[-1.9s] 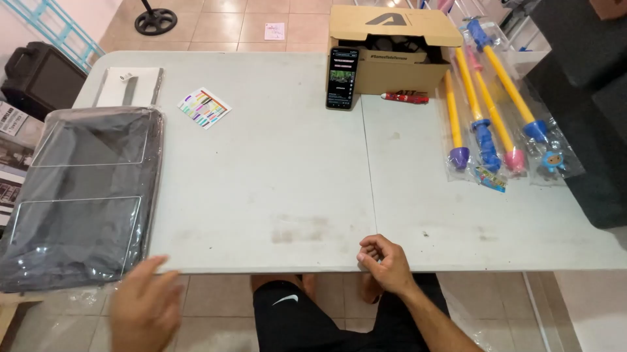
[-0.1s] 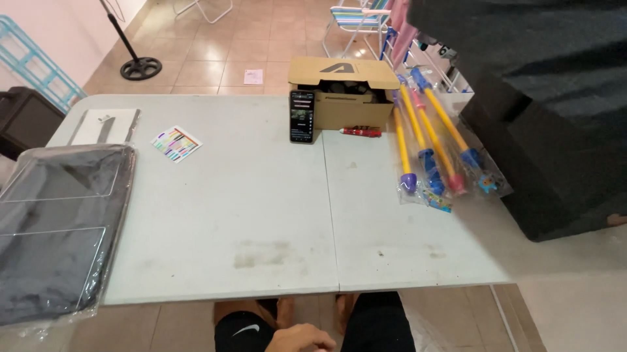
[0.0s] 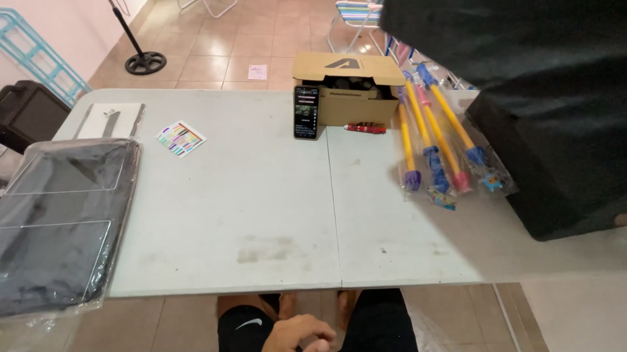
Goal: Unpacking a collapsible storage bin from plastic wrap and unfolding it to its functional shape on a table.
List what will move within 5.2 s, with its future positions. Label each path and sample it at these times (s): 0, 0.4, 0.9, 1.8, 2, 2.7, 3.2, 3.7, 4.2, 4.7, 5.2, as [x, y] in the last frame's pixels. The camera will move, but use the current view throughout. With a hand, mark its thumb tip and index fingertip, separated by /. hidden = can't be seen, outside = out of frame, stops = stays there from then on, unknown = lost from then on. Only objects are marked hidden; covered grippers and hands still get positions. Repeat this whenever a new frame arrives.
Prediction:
dark gray fabric storage bin: hidden [347, 197] [307, 239] [306, 245] [305, 245] [296, 242] [298, 243] [297, 244] [295, 246] [309, 245] [306, 245]

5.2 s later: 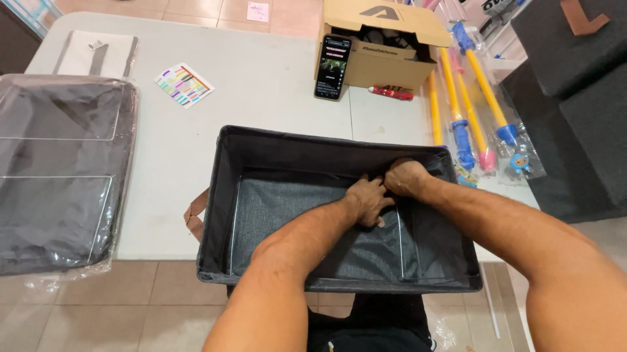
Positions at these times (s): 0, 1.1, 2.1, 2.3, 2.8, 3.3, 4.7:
dark gray fabric storage bin: [333, 213] [338, 216] [341, 215] [343, 213] [342, 212] [347, 213] [349, 214]
left hand: [386, 225]/[392, 201] [314, 331]/[310, 329] [224, 285]/[226, 285] [232, 275]/[227, 273] [230, 275]/[223, 262] [233, 275]/[224, 260] [348, 246]/[346, 225]
right hand: [389, 179]/[398, 183] [258, 258]/[248, 251] [245, 277]/[232, 273] [245, 278]/[229, 276] [258, 228]/[229, 209] [264, 228]/[247, 211] [372, 211]/[372, 213]

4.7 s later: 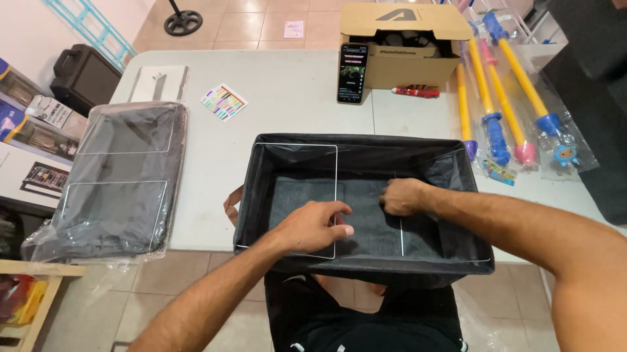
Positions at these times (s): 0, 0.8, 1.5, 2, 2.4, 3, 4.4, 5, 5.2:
dark gray fabric storage bin: [362, 207] [359, 210] [349, 214] [360, 214] [353, 218] [351, 212] stops
left hand: [348, 231]/[350, 214] [348, 236]/[349, 221] [238, 175]/[244, 187] [209, 211]/[207, 213] [253, 211]/[287, 194] [322, 266]/[358, 261] [344, 236]/[323, 185] [345, 236]/[323, 190] [341, 235]/[320, 190]
right hand: [393, 207]/[394, 209] [365, 202]/[366, 201] [363, 202]/[316, 205] [376, 201]/[328, 191] [355, 207]/[324, 196] [351, 206]/[320, 184] [430, 261]/[422, 249] [445, 262]/[387, 260] [440, 249]/[414, 248]

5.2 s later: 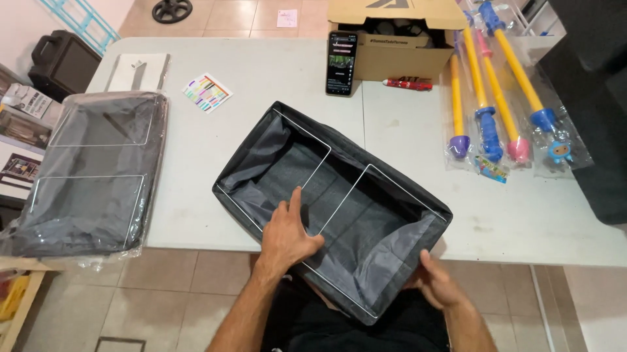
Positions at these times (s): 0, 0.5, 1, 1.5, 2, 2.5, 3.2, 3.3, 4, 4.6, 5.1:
dark gray fabric storage bin: [331, 208] [323, 215] [321, 232] [317, 200] [329, 205] [332, 197] [338, 212] [337, 215] [345, 199] [337, 189] [340, 193]
left hand: [318, 237]/[298, 189] [318, 245]/[296, 192] [329, 254]/[304, 203] [345, 219]/[300, 185] [246, 178]/[248, 186] [238, 191]/[239, 203] [241, 193]/[240, 199] [242, 192]/[235, 198] [249, 201]/[237, 189] [316, 236]/[295, 195] [348, 233]/[336, 197]
right hand: [423, 251]/[398, 249] [400, 180]/[398, 167] [313, 154]/[321, 175] [325, 161]/[334, 134] [416, 185]/[416, 189] [420, 253]/[421, 249] [416, 290]/[415, 285] [410, 301]/[405, 286] [426, 263]/[443, 233] [389, 240]/[412, 199] [370, 235]/[388, 188]

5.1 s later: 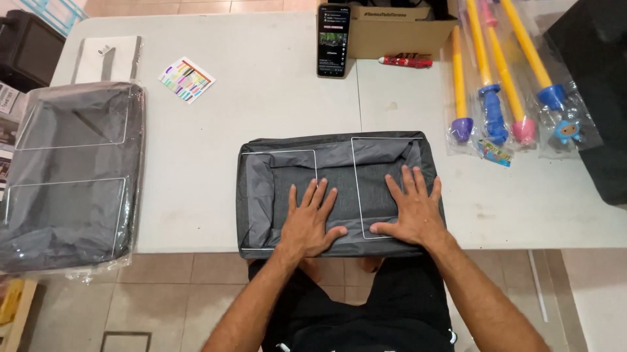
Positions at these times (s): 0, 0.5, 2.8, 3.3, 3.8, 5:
clear plastic bag: hidden [435, 221] hidden hidden [593, 308] [390, 245]
left hand: [348, 232]/[334, 193] [391, 266]/[391, 252] [395, 312]/[408, 294] [422, 326]/[436, 273] [457, 315]/[470, 293] [331, 219]/[334, 212]
right hand: [370, 230]/[388, 179] [476, 185]/[477, 182] unknown

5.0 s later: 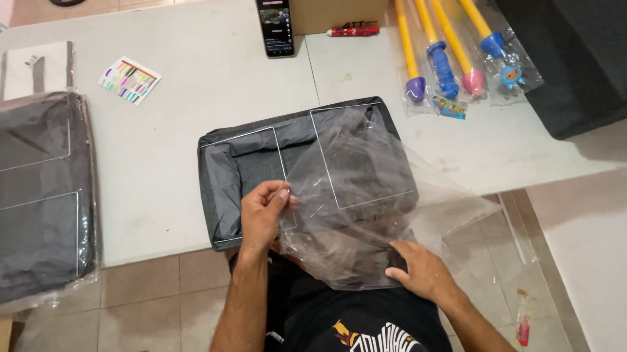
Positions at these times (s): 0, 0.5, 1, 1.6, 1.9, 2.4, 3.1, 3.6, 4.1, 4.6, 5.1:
dark gray fabric storage bin: [306, 174] [306, 174] [306, 174] [306, 174] [306, 174] [306, 174] [304, 176] [312, 193] [313, 197] [304, 213] [320, 233]
clear plastic bag: [353, 210] [347, 220] [335, 228] [296, 220] [234, 170] [175, 87] [142, 156] [155, 126] [199, 169] [192, 172] [192, 172]
clear plastic bag: hidden hidden [462, 241] [484, 244] [474, 252] hidden hidden hidden hidden hidden hidden
left hand: [286, 192]/[288, 184] [288, 205]/[277, 195] [256, 205]/[253, 208] [168, 183]/[176, 193] [62, 171]/[72, 182] [79, 176]/[92, 182] [88, 256]/[108, 249] [131, 226]/[118, 234] [181, 284]/[190, 265] [319, 268]/[320, 260] [337, 280]/[341, 268]
right hand: [388, 270]/[391, 241] [415, 205]/[433, 178] [434, 199]/[442, 200] [515, 214]/[522, 207] [468, 222]/[476, 207] [446, 214]/[449, 210] [401, 217]/[394, 193] [404, 248]/[407, 226] [402, 261]/[406, 239] [363, 233]/[369, 212] [327, 160]/[350, 165]

